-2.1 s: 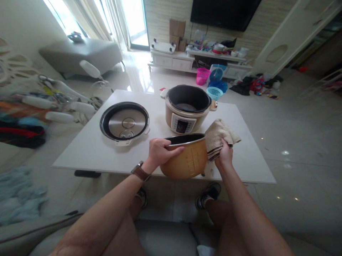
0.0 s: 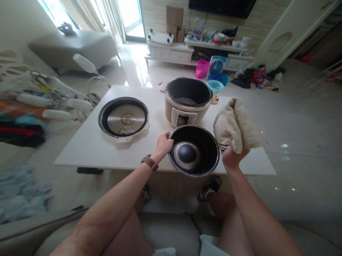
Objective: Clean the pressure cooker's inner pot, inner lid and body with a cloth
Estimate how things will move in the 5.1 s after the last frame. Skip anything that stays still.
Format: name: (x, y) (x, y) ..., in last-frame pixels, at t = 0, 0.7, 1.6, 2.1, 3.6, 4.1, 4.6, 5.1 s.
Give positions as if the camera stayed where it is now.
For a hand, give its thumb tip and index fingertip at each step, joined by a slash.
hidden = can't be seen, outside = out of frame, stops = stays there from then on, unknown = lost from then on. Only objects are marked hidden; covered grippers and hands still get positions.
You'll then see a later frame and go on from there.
beige cloth: (235, 127) (183, 151) (187, 157) (181, 161) (187, 161) (182, 158) (184, 154) (184, 155)
left hand: (171, 142)/(170, 141) (170, 145)/(167, 143) (170, 141)/(166, 142) (171, 141)/(167, 144) (172, 145)/(171, 146) (173, 141)/(174, 140) (175, 144)/(186, 130) (176, 143)/(191, 130)
right hand: (224, 136)/(221, 132) (184, 159)/(182, 154) (194, 165)/(189, 164) (180, 169)/(176, 168) (191, 164)/(187, 160) (184, 164)/(177, 161) (185, 159)/(179, 158) unknown

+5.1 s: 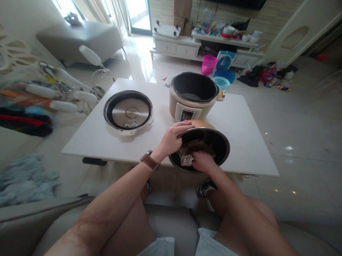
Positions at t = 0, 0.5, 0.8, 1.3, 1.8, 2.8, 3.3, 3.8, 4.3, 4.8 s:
left hand: (180, 138)/(196, 126) (180, 140)/(194, 124) (178, 139)/(193, 124) (178, 139)/(192, 123) (180, 140)/(192, 123) (180, 140)/(194, 124) (181, 139)/(193, 125) (177, 137)/(189, 122) (180, 140)/(192, 123) (181, 139)/(195, 125)

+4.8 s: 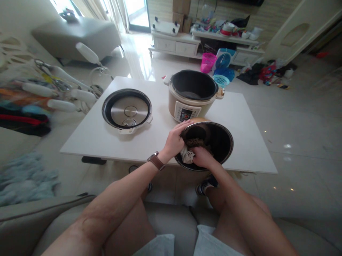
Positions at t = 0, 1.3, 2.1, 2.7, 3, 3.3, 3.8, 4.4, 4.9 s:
right hand: (193, 157)/(187, 156) (193, 156)/(188, 156) (193, 158)/(189, 157) (191, 155)/(186, 154) (184, 150)/(178, 147) (192, 156)/(187, 157) (193, 155)/(188, 155) (183, 151)/(178, 150) (196, 156)/(192, 156)

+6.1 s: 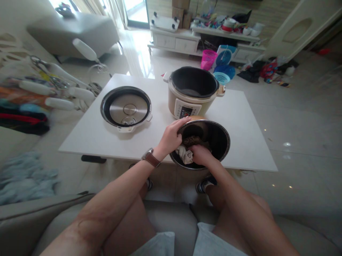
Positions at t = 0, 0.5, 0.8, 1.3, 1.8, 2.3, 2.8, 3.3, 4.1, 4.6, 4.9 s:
gold inner pot with black lining: (200, 142) (203, 142) (204, 142) (201, 143) (204, 143) (202, 144) (206, 144) (207, 143) (202, 143) (206, 142) (208, 144)
beige cloth: (186, 151) (187, 149) (187, 142) (187, 153) (187, 149) (190, 152) (190, 152) (188, 146) (188, 152) (189, 150) (188, 143)
right hand: (191, 155)/(187, 156) (192, 154)/(186, 152) (184, 147)/(178, 143) (191, 155)/(187, 156) (189, 152)/(183, 151) (197, 156)/(190, 156) (197, 156)/(191, 154) (186, 149)/(180, 148) (195, 156)/(189, 155) (195, 155)/(189, 153) (187, 148)/(181, 145)

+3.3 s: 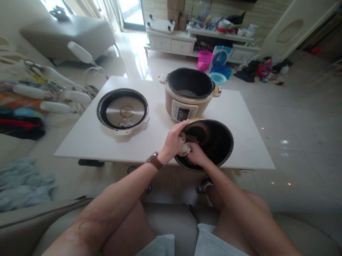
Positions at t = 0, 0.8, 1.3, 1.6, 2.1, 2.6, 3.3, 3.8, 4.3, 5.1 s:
beige cloth: (185, 146) (186, 153) (187, 151) (186, 144) (186, 155) (186, 153) (186, 145) (186, 156) (186, 153) hidden
right hand: (184, 150)/(178, 149) (193, 156)/(187, 156) (193, 155)/(187, 154) (185, 149)/(179, 146) (190, 157)/(186, 156) (191, 156)/(186, 156) (184, 150)/(179, 148) (192, 158)/(187, 158) (193, 157)/(187, 155) unknown

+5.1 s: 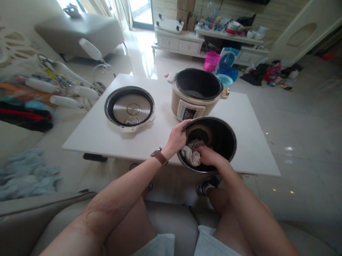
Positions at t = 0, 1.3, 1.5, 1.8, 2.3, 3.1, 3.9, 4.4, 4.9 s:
gold inner pot with black lining: (207, 144) (199, 142) (196, 140) (195, 140) (198, 140) (194, 141) (199, 139) (200, 142) (197, 142)
beige cloth: hidden (205, 142) (207, 139) (212, 133) (208, 136) (201, 129) (202, 151) (200, 154) (210, 148)
left hand: (185, 131)/(194, 121) (178, 134)/(186, 122) (176, 136)/(182, 123) (176, 136)/(180, 126) (190, 123)/(193, 123) (192, 139)/(200, 136) (194, 157)/(201, 156) (193, 161)/(201, 158) (210, 158)/(217, 156)

